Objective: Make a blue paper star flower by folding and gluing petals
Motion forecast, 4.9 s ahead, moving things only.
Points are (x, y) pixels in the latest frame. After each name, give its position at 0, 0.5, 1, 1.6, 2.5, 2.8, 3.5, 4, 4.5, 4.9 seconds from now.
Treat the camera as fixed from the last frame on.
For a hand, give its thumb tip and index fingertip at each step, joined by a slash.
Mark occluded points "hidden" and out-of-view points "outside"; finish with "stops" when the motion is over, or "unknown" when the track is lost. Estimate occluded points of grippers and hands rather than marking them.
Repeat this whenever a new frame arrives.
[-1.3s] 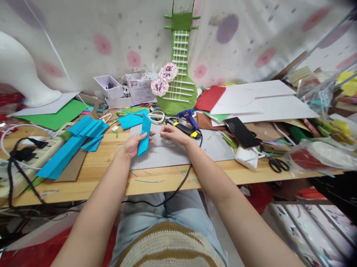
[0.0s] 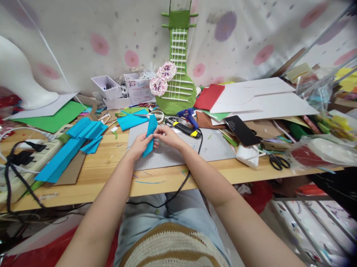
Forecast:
small clear tape roll: hidden hidden hidden (155, 146) (155, 143) (157, 140) (163, 143) (161, 145) stops
right hand: (154, 135)/(155, 138) (154, 135)/(156, 137) (155, 135)/(155, 137) (155, 138)/(154, 131) (152, 134)/(157, 132) (155, 128)/(156, 130) (154, 133)/(159, 126) stops

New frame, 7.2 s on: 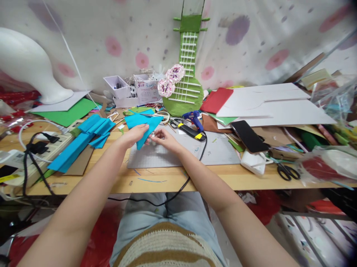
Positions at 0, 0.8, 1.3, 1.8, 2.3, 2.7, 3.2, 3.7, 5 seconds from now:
folded blue paper bundle: (148, 131) (147, 134) (148, 135) (152, 138) (155, 138) (159, 136) (156, 135) (158, 136) (159, 133)
small clear tape roll: (152, 142) (157, 137) (158, 137) (162, 141) (165, 142) (169, 140) (165, 138) stops
left hand: (151, 126)/(152, 130) (153, 129)/(151, 136) (152, 130)/(152, 135) (154, 136)/(157, 135) (158, 145)/(161, 137) (164, 141)/(164, 135) (158, 132)/(158, 135) stops
right hand: (150, 139)/(156, 134) (155, 135)/(158, 133) (154, 134)/(158, 135) (158, 129)/(158, 136) (161, 129)/(163, 135) (165, 127)/(168, 134) (161, 130)/(163, 134) (162, 129)/(163, 134) (162, 134)/(160, 134)

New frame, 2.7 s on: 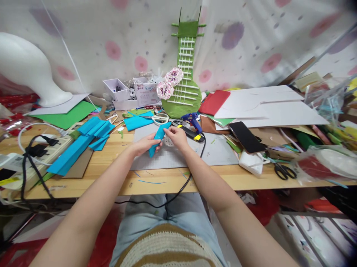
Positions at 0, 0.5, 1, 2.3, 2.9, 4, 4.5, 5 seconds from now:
small clear tape roll: (168, 142) (164, 139) (167, 140) (164, 139) (163, 139) (165, 134) (162, 137) (162, 135)
left hand: (164, 142)/(164, 137) (158, 133)/(157, 137) (160, 134)/(161, 136) (160, 133)/(160, 136) (159, 131)/(160, 140) (153, 130)/(156, 134) (156, 131)/(158, 134) (160, 131)/(160, 137)
right hand: (164, 129)/(168, 135) (160, 132)/(162, 136) (162, 130)/(162, 136) (161, 135)/(159, 136) (158, 136)/(158, 130) (161, 133)/(164, 134) (162, 131)/(162, 138) (161, 131)/(156, 132)

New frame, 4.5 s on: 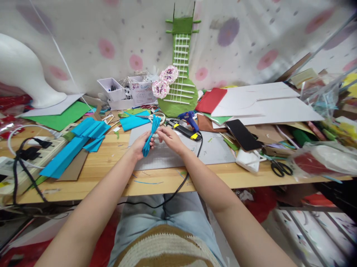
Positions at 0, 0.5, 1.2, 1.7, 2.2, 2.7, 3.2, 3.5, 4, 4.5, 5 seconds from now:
folded blue paper bundle: (151, 135) (154, 137) (151, 136) (151, 135) (149, 136) (149, 137) (146, 138) (144, 137) (135, 135) (132, 134) (129, 133)
small clear tape roll: (158, 137) (158, 135) (160, 135) (159, 137) (158, 137) (157, 138) (156, 141) (154, 142) (143, 144) (141, 141) (139, 139)
left hand: (152, 131)/(153, 134) (155, 130)/(156, 137) (147, 132)/(152, 134) (157, 132)/(153, 133) (155, 134)/(153, 133) (153, 132)/(153, 135) (155, 135)/(150, 135) (152, 135)/(148, 136) (140, 134)/(136, 136) unknown
right hand: (157, 131)/(157, 138) (157, 131)/(152, 132) (156, 133)/(157, 132) (156, 134)/(157, 134) (157, 136)/(155, 135) (156, 136)/(155, 137) (154, 138)/(153, 138) (172, 129)/(171, 127) (169, 125)/(168, 123) (155, 118)/(155, 117) (168, 126)/(167, 120)

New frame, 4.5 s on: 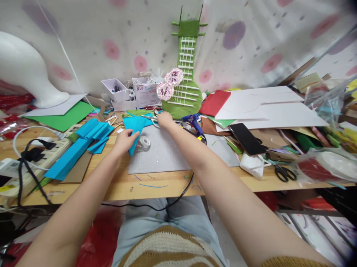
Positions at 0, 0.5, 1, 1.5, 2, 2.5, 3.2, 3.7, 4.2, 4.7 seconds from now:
folded blue paper bundle: (136, 136) (133, 135) (141, 136) (143, 135) (144, 136) (144, 136) (133, 136) (128, 140) stops
white-handled scissors: (155, 120) (165, 124) (170, 140) (169, 137) (165, 140) (165, 140) (165, 141) (168, 143) (168, 145) (161, 129)
right hand: (158, 120)/(158, 119) (172, 128)/(171, 122) (173, 147)/(174, 138) (170, 145)/(172, 138) (167, 146)/(170, 140) (167, 147)/(171, 140) (167, 148)/(172, 141) (169, 151)/(172, 146) (171, 152)/(174, 149) (166, 135)/(167, 129)

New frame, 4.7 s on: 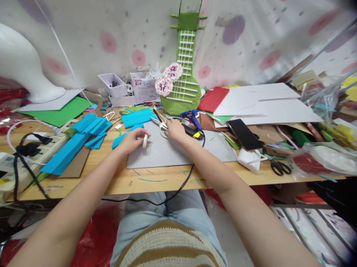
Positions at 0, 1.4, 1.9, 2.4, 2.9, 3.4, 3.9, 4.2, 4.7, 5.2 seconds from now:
small clear tape roll: (145, 141) (157, 137) stops
left hand: (149, 139)/(148, 135) (155, 132)/(153, 133) (157, 134)/(150, 130) (155, 130)/(150, 129) (151, 127)/(151, 129) (155, 130)/(150, 130) (158, 136)/(154, 129) (157, 136)/(151, 128) (157, 136)/(150, 131) (160, 136)/(150, 131)
right hand: (165, 131)/(166, 125) (156, 139)/(161, 139) (157, 139)/(161, 139) (155, 138)/(158, 138) (156, 140)/(158, 138) (156, 141)/(158, 139) (156, 141)/(159, 139) (156, 142)/(158, 140) (158, 140)/(160, 137) (157, 139)/(160, 137)

